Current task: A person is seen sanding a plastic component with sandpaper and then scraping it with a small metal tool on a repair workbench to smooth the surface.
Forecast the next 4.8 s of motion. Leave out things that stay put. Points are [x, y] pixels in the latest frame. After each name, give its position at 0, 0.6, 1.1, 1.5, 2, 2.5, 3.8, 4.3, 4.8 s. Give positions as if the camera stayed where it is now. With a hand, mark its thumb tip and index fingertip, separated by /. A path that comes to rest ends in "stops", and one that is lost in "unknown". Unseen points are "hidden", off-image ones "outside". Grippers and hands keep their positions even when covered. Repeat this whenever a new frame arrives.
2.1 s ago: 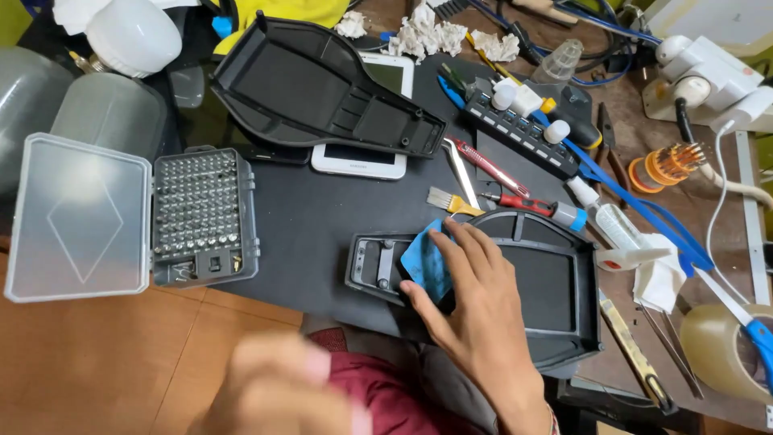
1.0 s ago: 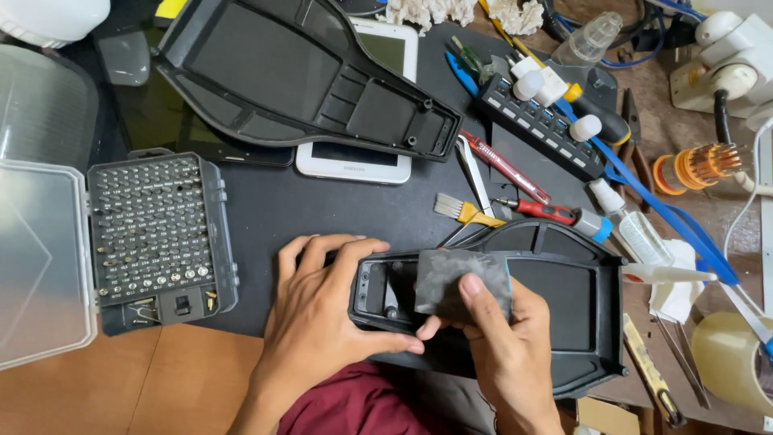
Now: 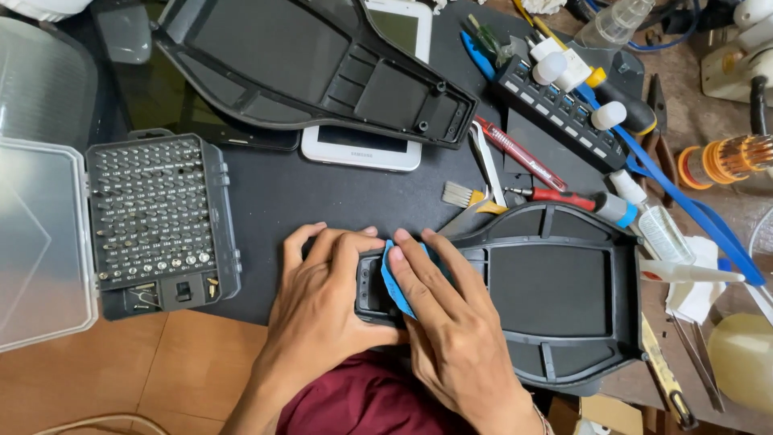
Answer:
black plastic housing shell: [525, 291] [526, 294] [529, 304] [533, 306] [539, 310] [539, 312] [532, 313] [514, 298] [529, 297]
gray sandpaper with blue backing: [406, 278] [405, 276] [407, 287] [414, 295] [416, 294] [417, 303] [434, 309] [397, 285] [475, 307]
left hand: [413, 335]/[375, 251] [413, 339]/[377, 254] [414, 348]/[380, 256] [421, 351]/[382, 261] [421, 353]/[384, 265] [420, 356]/[383, 263] [418, 358]/[383, 262] [403, 338]/[372, 254] [416, 360]/[379, 256]
right hand: [408, 300]/[392, 250] [408, 297]/[391, 251] [420, 310]/[395, 263] [423, 318]/[401, 271] [433, 318]/[405, 272] [430, 323]/[406, 278] [445, 317]/[425, 283] [416, 300]/[389, 260] [477, 306]/[468, 310]

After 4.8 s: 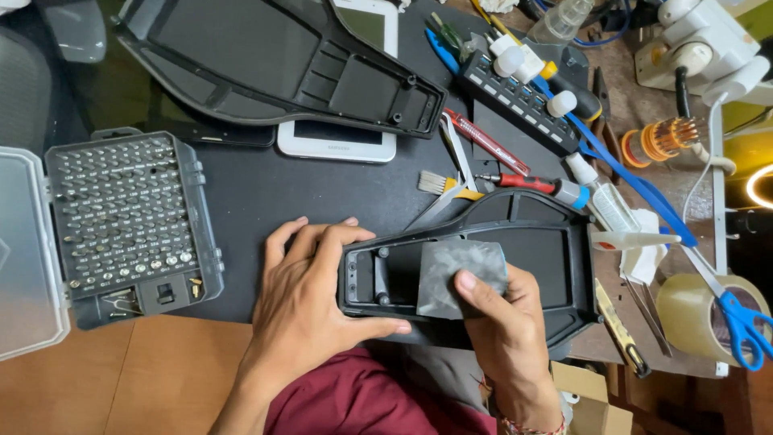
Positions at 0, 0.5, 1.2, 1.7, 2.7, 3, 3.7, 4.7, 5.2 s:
black plastic housing shell: [507, 266] [510, 272] [496, 273] [492, 270] [495, 274] [521, 280] stops
gray sandpaper with blue backing: [460, 278] [462, 283] [392, 266] [399, 274] [397, 264] [442, 227] [381, 209] [371, 205] [371, 205]
pale yellow utility knife: [620, 330] [620, 330] [620, 330] [620, 330] [620, 330] [620, 330] [620, 330] [629, 322] [590, 332]
left hand: [408, 335]/[366, 239] [404, 348]/[369, 256] [374, 314]/[365, 240] [394, 323]/[359, 245] [396, 330]/[363, 250] [405, 347]/[365, 249] [436, 284]/[432, 262] [684, 380]/[684, 372] [669, 394]/[678, 360]
right hand: [463, 276]/[454, 282] [471, 285]/[456, 281] [384, 280]/[379, 244] [402, 283]/[389, 254] [401, 280]/[381, 256] [424, 234]/[461, 270] [471, 244]/[491, 198] [691, 357]/[705, 346] [668, 376]/[626, 340]

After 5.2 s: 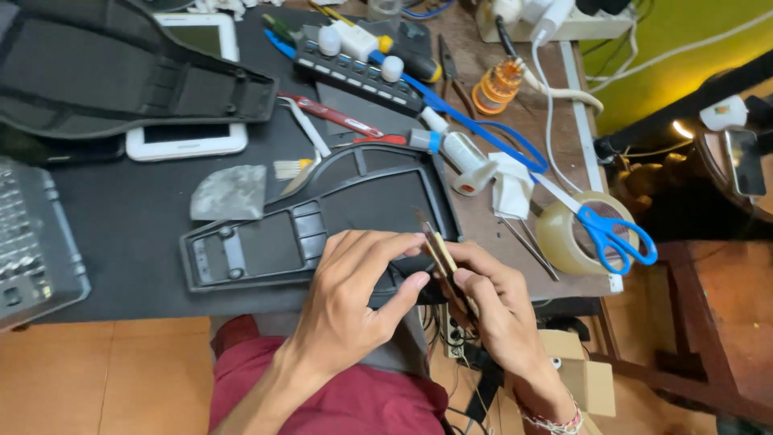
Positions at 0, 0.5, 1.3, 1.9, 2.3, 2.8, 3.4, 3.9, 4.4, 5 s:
black plastic housing shell: [338, 222] [338, 222] [244, 237] [275, 313] [272, 288] [250, 271] stops
pale yellow utility knife: [444, 262] [308, 245] [297, 231] [309, 220] [273, 215] [291, 233] [293, 237] [291, 237] [291, 236] [282, 236]
left hand: [421, 274]/[421, 242] [212, 296]/[146, 229] [76, 278]/[72, 198] [65, 233]/[113, 159] [117, 215]/[167, 161] [136, 188]/[194, 160] [131, 187]/[196, 164] [128, 185]/[194, 162] [131, 185]/[198, 163] [145, 189]/[206, 168]
right hand: [461, 270]/[428, 249] [256, 264]/[257, 261] [234, 249]/[231, 236] [248, 231]/[235, 205] [231, 206]/[206, 167] [261, 211]/[243, 182] [262, 214]/[244, 188] [262, 214]/[243, 187] [263, 213]/[242, 188] [255, 215]/[239, 184]

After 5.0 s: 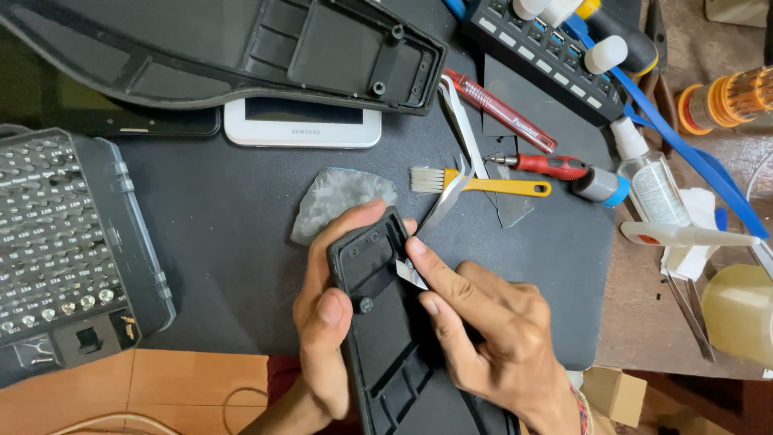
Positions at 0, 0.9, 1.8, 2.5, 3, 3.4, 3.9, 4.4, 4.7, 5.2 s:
black plastic housing shell: [413, 372] [424, 372] [423, 369] [439, 369] [439, 363] [436, 367] [447, 368] [446, 370] [453, 374] [450, 376]
pale yellow utility knife: [418, 280] [433, 288] [426, 277] [440, 264] [446, 283] [439, 279] [452, 280] [448, 282] [447, 263] [453, 287]
left hand: [331, 295]/[376, 216] [341, 300]/[380, 218] [345, 289]/[379, 209] [354, 290]/[384, 211] [355, 289]/[384, 211] [355, 286]/[380, 210] [364, 287]/[391, 210] [364, 285]/[388, 211] [374, 284]/[397, 211] [364, 287]/[393, 213]
right hand: [432, 293]/[419, 246] [447, 303]/[430, 248] [437, 294]/[428, 240] [452, 282]/[431, 233] [457, 299]/[439, 244] [448, 294]/[431, 240] [462, 294]/[439, 242] [457, 296]/[438, 248] [458, 283]/[432, 236] [466, 301]/[440, 248]

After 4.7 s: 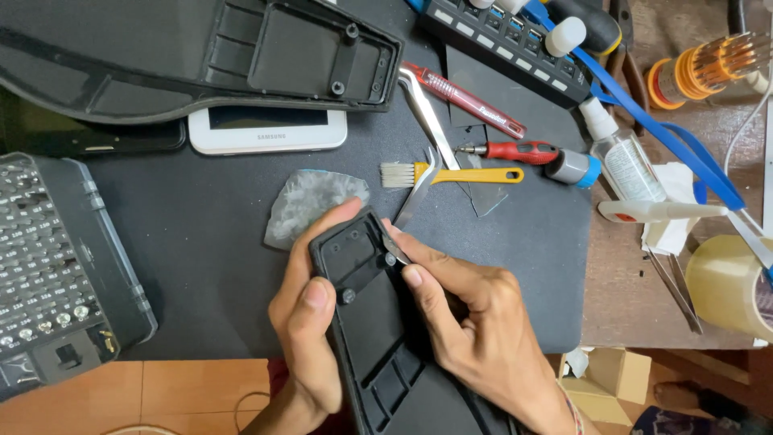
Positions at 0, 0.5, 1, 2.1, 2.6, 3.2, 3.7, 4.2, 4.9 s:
pale yellow utility knife: [402, 256] [410, 279] [405, 275] [405, 271] [413, 278] [402, 268] [413, 278] stops
right hand: [413, 275]/[388, 231] [422, 293]/[397, 242] [413, 289]/[390, 246] [416, 290]/[393, 246] [426, 291]/[402, 236] [411, 287]/[393, 238] [422, 289]/[395, 247] [418, 297]/[396, 248] [421, 298]/[402, 246]

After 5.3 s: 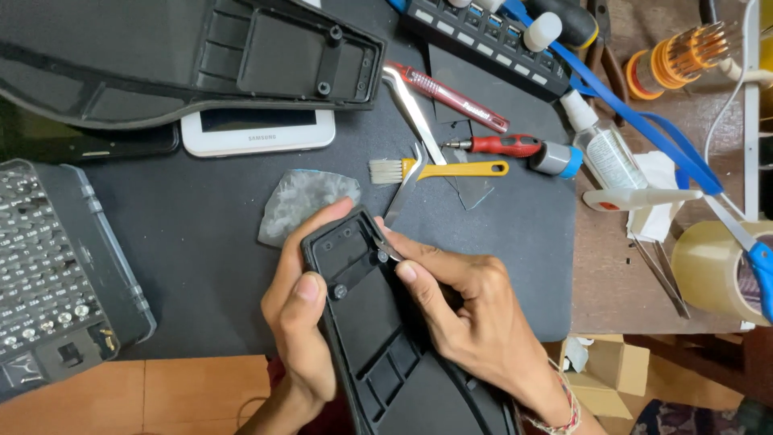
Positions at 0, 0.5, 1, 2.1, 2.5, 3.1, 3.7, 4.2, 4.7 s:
pale yellow utility knife: [395, 255] [402, 273] [398, 267] [393, 271] [390, 264] [401, 272] [408, 274] [404, 261] [402, 270]
right hand: [404, 268]/[376, 233] [412, 285]/[389, 239] [407, 285]/[387, 241] [403, 287]/[389, 237] [395, 285]/[389, 233] [408, 291]/[395, 244] [417, 289]/[399, 242] [412, 273]/[383, 237] [409, 287]/[393, 242]

